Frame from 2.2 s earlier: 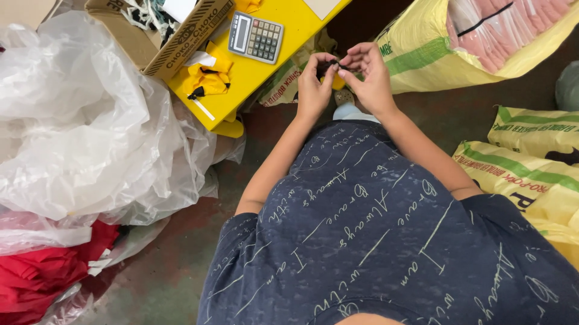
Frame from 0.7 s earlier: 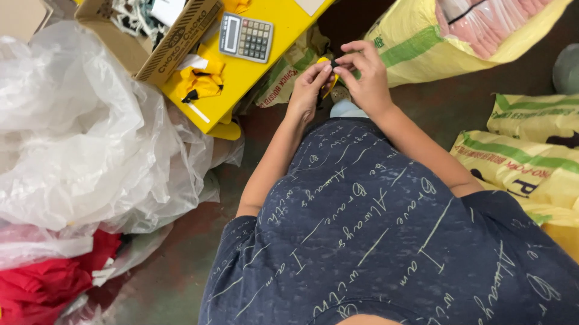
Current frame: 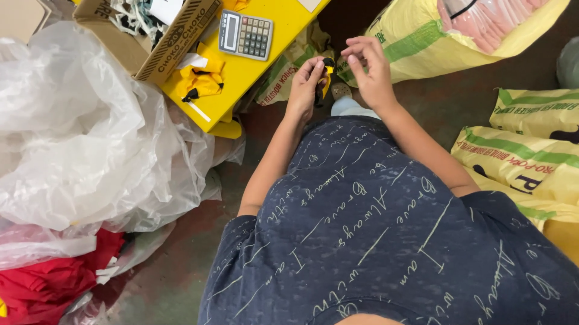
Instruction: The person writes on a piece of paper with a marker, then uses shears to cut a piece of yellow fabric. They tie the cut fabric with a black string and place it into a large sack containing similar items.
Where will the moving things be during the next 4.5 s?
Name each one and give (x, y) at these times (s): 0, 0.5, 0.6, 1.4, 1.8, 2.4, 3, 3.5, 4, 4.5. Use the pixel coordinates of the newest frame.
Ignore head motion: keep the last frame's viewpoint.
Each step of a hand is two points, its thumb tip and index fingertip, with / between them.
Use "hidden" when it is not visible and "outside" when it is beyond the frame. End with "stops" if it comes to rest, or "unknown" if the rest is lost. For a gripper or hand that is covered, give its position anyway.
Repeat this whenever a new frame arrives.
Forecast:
yellow fabric scrap: (327, 77) (323, 80) (323, 80) (326, 73) (322, 66) (292, 88) outside outside (210, 3) (207, 30)
black string: (324, 74) (326, 61) (325, 60) (323, 60) (314, 69) (280, 79) outside outside outside outside
left hand: (322, 63)/(327, 63) (324, 64)/(329, 59) (323, 64)/(329, 58) (333, 69)/(331, 57) (329, 76)/(322, 56) (309, 84)/(304, 68) (284, 2)/outside (262, 6)/outside (217, 22)/(214, 24) (207, 55)/(210, 56)
right hand: (349, 55)/(343, 54) (334, 61)/(336, 59) (337, 58)/(337, 58) (329, 63)/(336, 56) (327, 66)/(330, 64) (319, 72)/(317, 75) outside outside outside outside

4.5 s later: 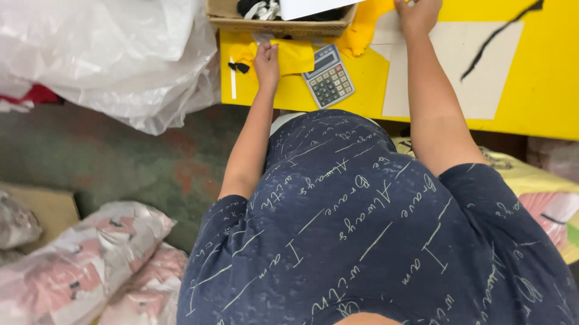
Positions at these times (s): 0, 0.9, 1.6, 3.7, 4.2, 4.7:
yellow fabric scrap: (291, 57) (291, 46) stops
left hand: (273, 45)/(275, 46) (271, 43)/(267, 40) (288, 45)/(293, 35) (402, 63)/(410, 52) (384, 73)/(393, 39) (384, 75)/(401, 35)
right hand: outside/(407, 2) outside outside (461, 13)/(466, 4) (403, 58)/(405, 56) (401, 59)/(399, 61)

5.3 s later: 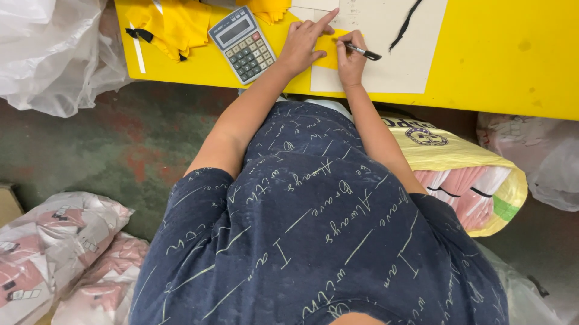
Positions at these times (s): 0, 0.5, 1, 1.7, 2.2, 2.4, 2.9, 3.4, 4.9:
rectangular yellow fabric piece: (330, 50) (330, 50) (330, 50) (330, 50) (330, 50) (330, 50) (330, 50) (330, 50) (336, 38)
black marker pen: (361, 51) (368, 52) (363, 56) (368, 56) (370, 57) (369, 57) (372, 59) (372, 53) (350, 62)
left hand: (325, 55)/(337, 12) (322, 51)/(337, 8) (336, 57)/(349, 12) (334, 55)/(350, 30) (343, 59)/(349, 35) (343, 59)/(351, 35) (344, 58)/(353, 34) (342, 53)/(349, 29) (318, 52)/(332, 44)
right hand: (342, 38)/(340, 44) (347, 40)/(346, 44) (348, 42)/(345, 43) (353, 45)/(351, 48) (357, 42)/(356, 44) (355, 43)/(354, 46) (361, 43)/(359, 46) (359, 38)/(357, 40) (331, 49)/(331, 51)

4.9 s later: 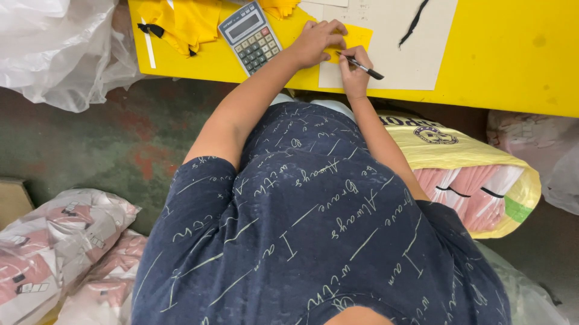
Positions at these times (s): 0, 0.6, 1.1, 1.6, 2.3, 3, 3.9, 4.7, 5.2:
rectangular yellow fabric piece: (349, 43) (350, 39) (350, 39) (350, 39) (350, 39) (350, 39) (350, 39) (317, 31) outside
black marker pen: (362, 67) (367, 70) (366, 71) (369, 69) (383, 67) outside outside outside outside
left hand: (330, 56)/(343, 49) (339, 59)/(347, 48) (339, 57)/(351, 44) (346, 57)/(352, 46) (344, 60)/(352, 45) (338, 59)/(340, 6) (339, 59)/(335, 12) (315, 40)/(309, 30) outside
right hand: (343, 53)/(343, 55) (348, 55)/(348, 58) (351, 59)/(350, 61) (356, 53)/(354, 56) (359, 57)/(357, 59) outside outside outside outside

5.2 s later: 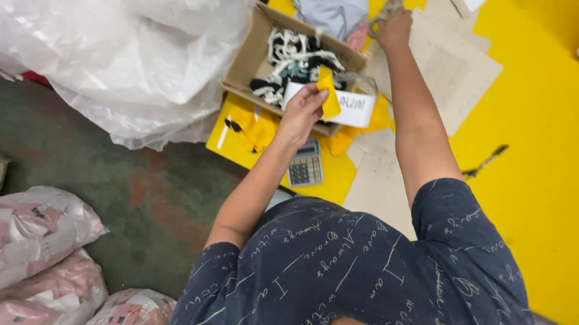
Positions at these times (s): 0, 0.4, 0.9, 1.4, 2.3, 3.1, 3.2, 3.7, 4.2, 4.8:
black string: (470, 172) (470, 172) (470, 172) (470, 172) (470, 172) (470, 172) (470, 172) (470, 172) (470, 172) (461, 197)
rectangular yellow fabric piece: (328, 92) (337, 40) (332, 40) (349, 60) (352, 86) (353, 83) (354, 83) (349, 48) (373, 99) (397, 160)
large metal shears: (387, 13) (406, 5) (406, 12) (385, 83) (383, 97) (381, 94) (382, 93) (404, 34) (398, 21) (398, 21)
left hand: (326, 92)/(325, 88) (333, 34)/(331, 31) (328, 33)/(330, 29) (350, 46)/(351, 38) (350, 72)/(354, 56) (352, 69)/(339, 64) (352, 68)/(340, 62) (348, 50)/(334, 41) (370, 88)/(366, 77) (398, 152)/(396, 137)
right hand: (381, 20)/(398, 8) (387, 34)/(413, 10) (402, 27)/(405, 28) (375, 137)/(405, 117) (367, 141)/(402, 126) (366, 140)/(397, 129) (367, 138)/(397, 128) (393, 57)/(405, 55) (482, 124)/(508, 131) (462, 174)/(465, 171)

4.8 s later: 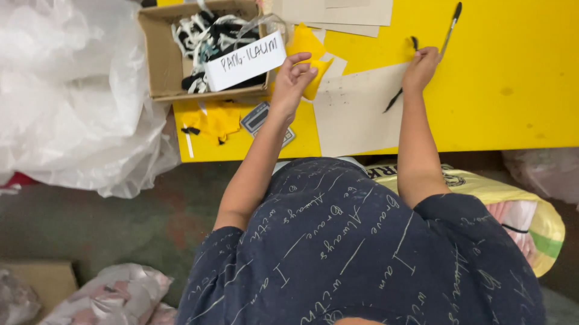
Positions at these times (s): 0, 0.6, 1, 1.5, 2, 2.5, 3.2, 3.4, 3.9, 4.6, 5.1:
black string: (407, 77) (333, 162) (298, 229) (299, 311) outside outside outside outside outside outside outside
rectangular yellow fabric piece: (315, 77) (322, 151) (292, 206) (294, 275) outside outside outside outside outside outside outside
left hand: (315, 69)/(309, 57) (330, 140)/(331, 124) (301, 200)/(307, 199) (306, 276)/(308, 273) outside outside (342, 320)/(341, 322) (344, 312)/(340, 312) outside outside outside
right hand: (422, 56)/(421, 51) (336, 148)/(336, 146) (302, 216)/(304, 215) (306, 285)/(305, 288) outside outside outside outside outside outside outside

